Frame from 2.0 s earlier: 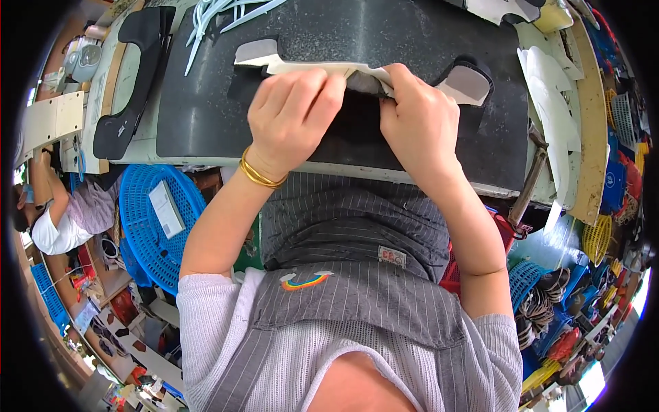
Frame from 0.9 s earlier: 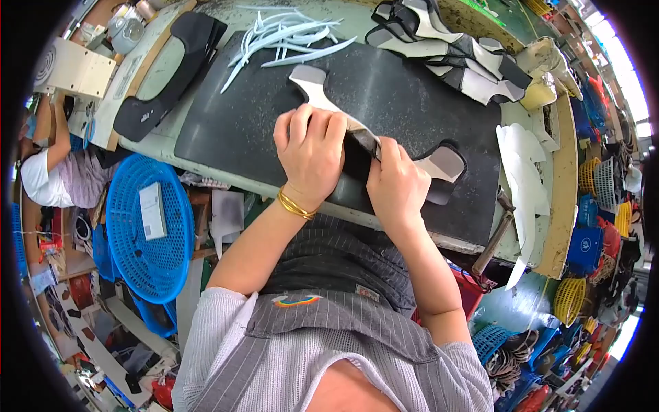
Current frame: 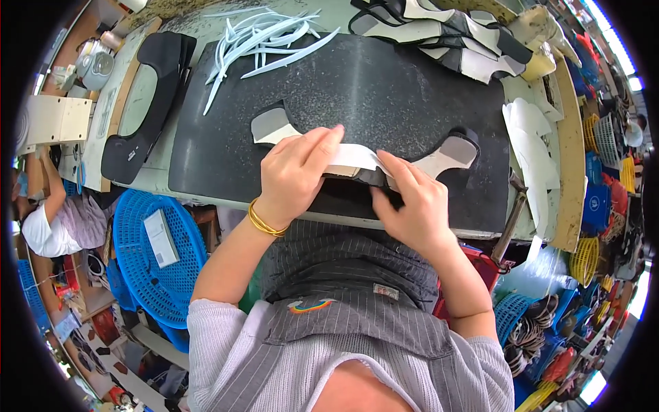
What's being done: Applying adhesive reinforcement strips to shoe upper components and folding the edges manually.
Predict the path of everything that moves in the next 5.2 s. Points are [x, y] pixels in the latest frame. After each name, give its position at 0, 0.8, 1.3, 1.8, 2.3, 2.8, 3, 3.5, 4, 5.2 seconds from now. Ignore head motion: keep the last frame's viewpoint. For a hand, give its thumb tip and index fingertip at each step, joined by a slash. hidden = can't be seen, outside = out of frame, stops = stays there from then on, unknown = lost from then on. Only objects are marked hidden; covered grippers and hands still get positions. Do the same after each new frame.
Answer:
black shoe upper with white and grey lining: [357, 165] [349, 173] [367, 159] [365, 171] [363, 186] [364, 191] [350, 184] [364, 201] [353, 201] [372, 207]
light blue reinforcement strip: [293, 57] [293, 57] [293, 57] [293, 57] [293, 57] [286, 64] [339, 43] [345, 216] [337, 207] [364, 176]
left hand: [324, 157]/[340, 131] [337, 172]/[342, 139] [338, 166]/[357, 148] [332, 177]/[359, 153] [333, 221]/[350, 198] [350, 223]/[348, 189] [337, 242]/[344, 211] [320, 235]/[320, 215] [318, 230]/[311, 204] [405, 256]/[382, 191]
right hand: [385, 187]/[386, 159] [362, 187]/[364, 165] [385, 178]/[385, 150] [384, 181]/[379, 160] [393, 217]/[377, 186] [328, 61]/[323, 58] [375, 51]/[372, 51] [334, 209]/[338, 202] [338, 209]/[341, 202] [417, 181]/[421, 172]

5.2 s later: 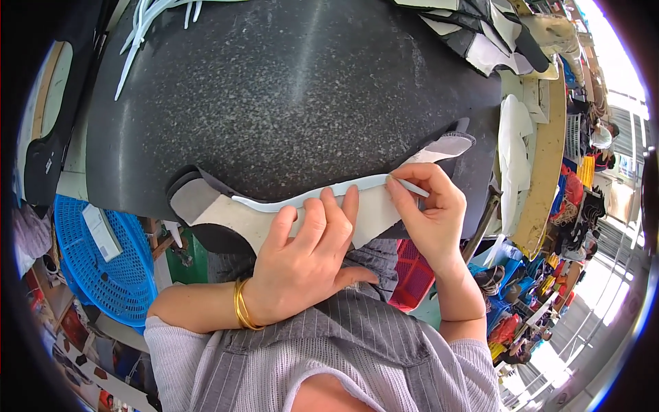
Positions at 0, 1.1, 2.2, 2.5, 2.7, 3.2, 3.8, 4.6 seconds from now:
black shoe upper with white and grey lining: [335, 214] [319, 219] [313, 192] [335, 199] [337, 202] [321, 212] [315, 217] [319, 208]
light blue reinforcement strip: [332, 191] [325, 196] [294, 195] [251, 178] hidden hidden hidden hidden
left hand: [373, 272]/[348, 198] [393, 250]/[390, 171] [312, 236]/[324, 225] [318, 232]/[354, 217] [298, 189]/[313, 171] [285, 211]/[298, 196] [279, 238]/[297, 205] [360, 252]/[371, 219]
right hand: [391, 184]/[397, 174] [408, 156]/[417, 147] [353, 204]/[333, 170] [365, 199]/[358, 180] [367, 213]/[361, 181] [354, 232]/[344, 206] [359, 230]/[348, 204] [375, 251]/[373, 236]

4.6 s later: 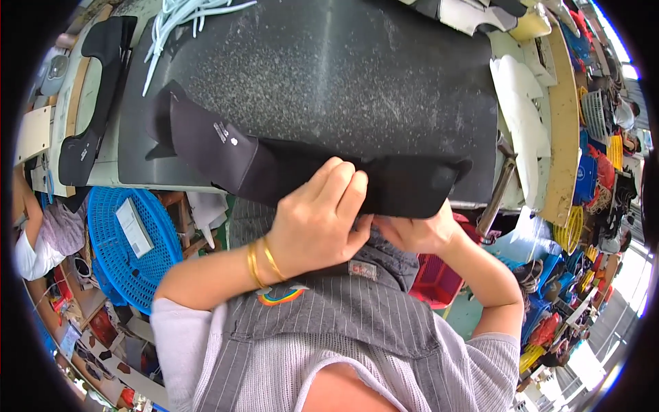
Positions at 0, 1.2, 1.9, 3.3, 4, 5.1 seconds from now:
black shoe upper with white and grey lining: [319, 175] [308, 168] [298, 169] [315, 178] stops
left hand: [361, 216]/[363, 175] [374, 150]/[364, 154] [371, 135]/[360, 143] [381, 196]/[393, 169] [387, 201]/[396, 168] [384, 195]/[397, 169]
right hand: [384, 223]/[379, 205] [386, 194]/[391, 157] [393, 160]/[400, 154] [412, 144]/[415, 141] [404, 146]/[410, 137] [408, 154]/[412, 139]

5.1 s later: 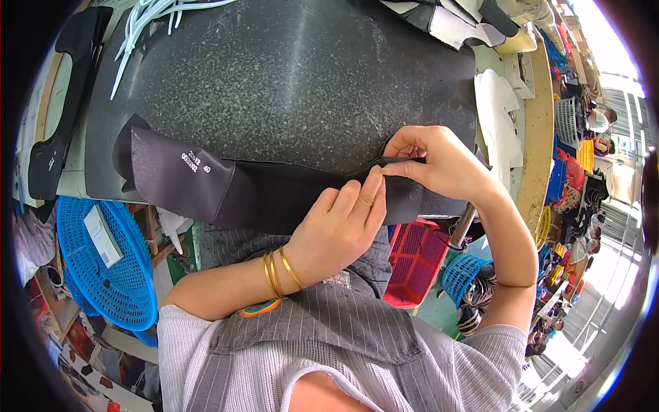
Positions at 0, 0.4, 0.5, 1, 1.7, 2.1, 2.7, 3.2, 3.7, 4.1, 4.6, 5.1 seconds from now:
black shoe upper with white and grey lining: [293, 196] [291, 194] [294, 194] [295, 199] [286, 192] [295, 188] [293, 184] [285, 180] [293, 182] [301, 181] [295, 190] [292, 187]
left hand: [361, 209]/[376, 184] [361, 212]/[374, 186] [362, 211]/[375, 186] [359, 212]/[379, 170] [312, 230]/[329, 210] [317, 232]/[330, 211] [234, 201]/[226, 170] [212, 179]/[213, 157] [211, 150]/[207, 146] [214, 142]/[206, 135] [201, 147]/[198, 135] [196, 146]/[195, 138]
right hand: [387, 169]/[391, 153] [383, 159]/[387, 152] [384, 156]/[388, 149] [394, 145]/[401, 137] [378, 224]/[359, 195] [344, 258]/[337, 194] [268, 183]/[269, 163] [255, 208]/[252, 181] [247, 178]/[256, 164] [246, 187]/[257, 177] [246, 200]/[230, 165] [237, 213]/[214, 160]

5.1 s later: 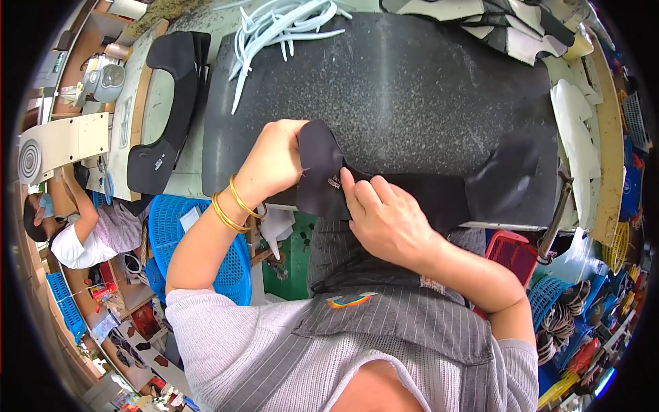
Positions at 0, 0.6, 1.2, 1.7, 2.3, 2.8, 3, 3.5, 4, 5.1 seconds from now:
left hand: [326, 158]/[324, 152] [341, 145]/[323, 152] [334, 152]/[321, 139] [335, 149]/[330, 139] [334, 152]/[335, 144] [335, 147]/[335, 131] [328, 150]/[333, 130] [317, 165]/[315, 152] [331, 171]/[331, 146] [392, 237]/[414, 215]
right hand: [359, 219]/[344, 172] [355, 211]/[342, 169] [351, 209]/[349, 186] [353, 207]/[344, 171] [355, 212]/[344, 166] [353, 214]/[343, 169] [356, 212]/[341, 168] [355, 220]/[340, 161] [361, 215]/[337, 185] [437, 243]/[425, 223]

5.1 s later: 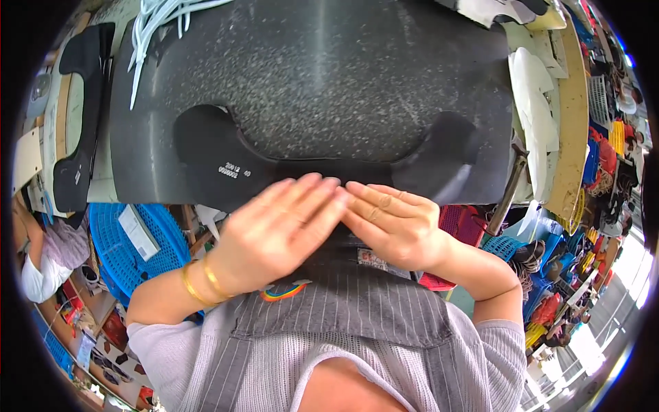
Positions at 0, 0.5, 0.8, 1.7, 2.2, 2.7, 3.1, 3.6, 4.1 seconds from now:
black shoe upper with white and grey lining: [335, 183] [339, 189] [337, 183] [333, 178] [329, 186] [327, 180] [348, 180] [325, 209] [341, 233]
left hand: [309, 227]/[331, 200] [320, 229]/[340, 203] [319, 223]/[335, 200] [321, 212]/[318, 210] [270, 213]/[288, 194] [317, 222]/[332, 201] [297, 196]/[314, 171] [275, 251]/[277, 230] [284, 201]/[319, 208]
right hand: [363, 227]/[346, 207] [386, 215]/[371, 193] [362, 218]/[358, 202] [362, 212]/[346, 203] [346, 219]/[335, 214] [349, 221]/[340, 213] [490, 188]/[490, 139] [297, 272]/[328, 250] [346, 267]/[347, 247]

